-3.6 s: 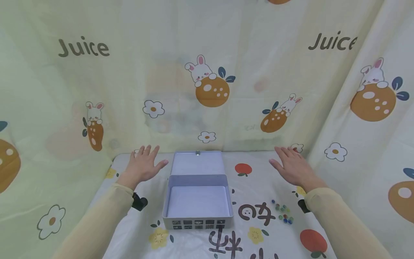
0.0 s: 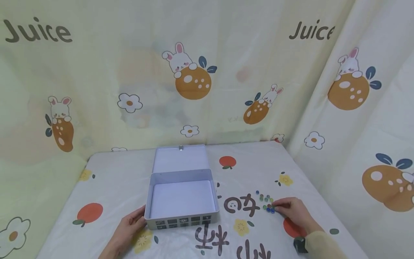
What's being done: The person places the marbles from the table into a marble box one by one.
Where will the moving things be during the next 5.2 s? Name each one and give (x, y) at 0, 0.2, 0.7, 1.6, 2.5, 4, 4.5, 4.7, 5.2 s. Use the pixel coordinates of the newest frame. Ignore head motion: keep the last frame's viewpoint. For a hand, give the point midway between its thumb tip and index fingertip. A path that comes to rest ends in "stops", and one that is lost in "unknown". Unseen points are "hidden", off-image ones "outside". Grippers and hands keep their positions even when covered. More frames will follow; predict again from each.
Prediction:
green glass marble: (274, 206) (275, 205) (280, 207) (193, 218) stops
light blue glass marble: (268, 196) (268, 196) (268, 196) (268, 196) (268, 196) (261, 183) (204, 177) (196, 178) (188, 205)
right hand: (278, 204) (280, 204) (285, 201) (210, 178) (275, 184) (265, 179) (212, 172) (204, 173) (208, 172)

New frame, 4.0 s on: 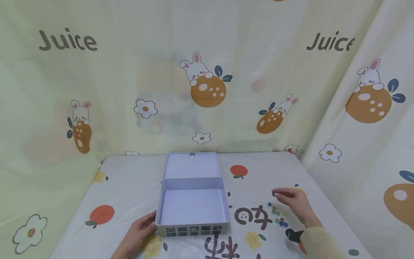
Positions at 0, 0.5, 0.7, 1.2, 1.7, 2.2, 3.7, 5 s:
light blue glass marble: (274, 194) (216, 184) (208, 185) (199, 213) stops
yellow-green glass marble: (284, 213) (284, 213) (284, 213) (284, 213) (284, 213) (284, 213) (235, 186) (201, 210)
right hand: (277, 190) (223, 179) (215, 180) (219, 179) (272, 187) (287, 204) (241, 183) (224, 178)

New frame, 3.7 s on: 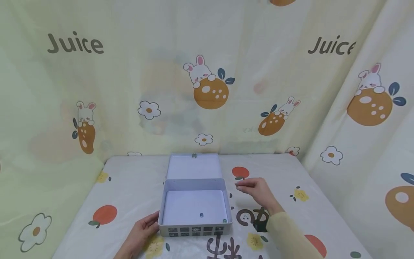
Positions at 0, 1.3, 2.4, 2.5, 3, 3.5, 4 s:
yellow-green glass marble: (237, 187) (203, 210) stops
blue glass marble: (271, 206) (271, 206) (271, 206) (271, 206) (269, 204) (267, 186) (228, 178)
right hand: (243, 184) (227, 179) (275, 198) (274, 199) (273, 202) (272, 184) (235, 176)

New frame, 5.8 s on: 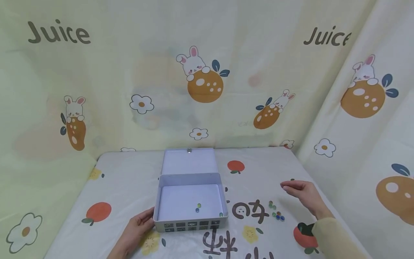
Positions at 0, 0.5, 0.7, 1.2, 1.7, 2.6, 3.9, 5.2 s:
blue glass marble: (282, 218) (282, 218) (282, 218) (282, 218) (281, 218) (255, 188) (198, 200) (198, 200)
right hand: (285, 183) (284, 196) (288, 207) (286, 214) (286, 215) (261, 185) (210, 174) (274, 194)

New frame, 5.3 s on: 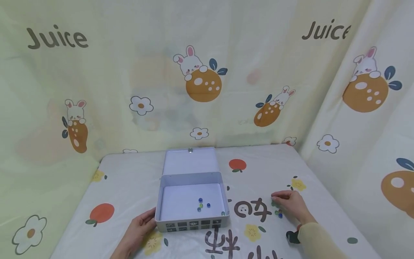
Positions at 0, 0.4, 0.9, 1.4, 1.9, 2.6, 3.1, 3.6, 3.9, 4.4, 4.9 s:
red glass marble: (273, 201) (272, 199) (272, 193) (255, 180) (198, 177) (184, 222) stops
right hand: (276, 194) (276, 196) (277, 189) (261, 176) (211, 171) (210, 172) (255, 177) (291, 195) (287, 205) (284, 207) (284, 207)

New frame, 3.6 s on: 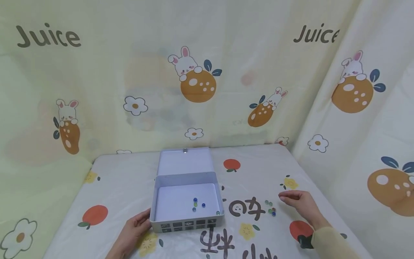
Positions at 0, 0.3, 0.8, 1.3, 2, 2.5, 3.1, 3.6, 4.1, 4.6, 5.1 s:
red glass marble: (274, 209) (274, 209) (273, 208) (273, 208) (248, 184) (193, 179) (185, 210) (185, 210) hidden hidden hidden
right hand: (283, 193) (280, 203) (277, 205) (277, 205) (252, 180) (202, 175) (199, 176) (230, 172) (280, 189) (277, 209) (278, 208)

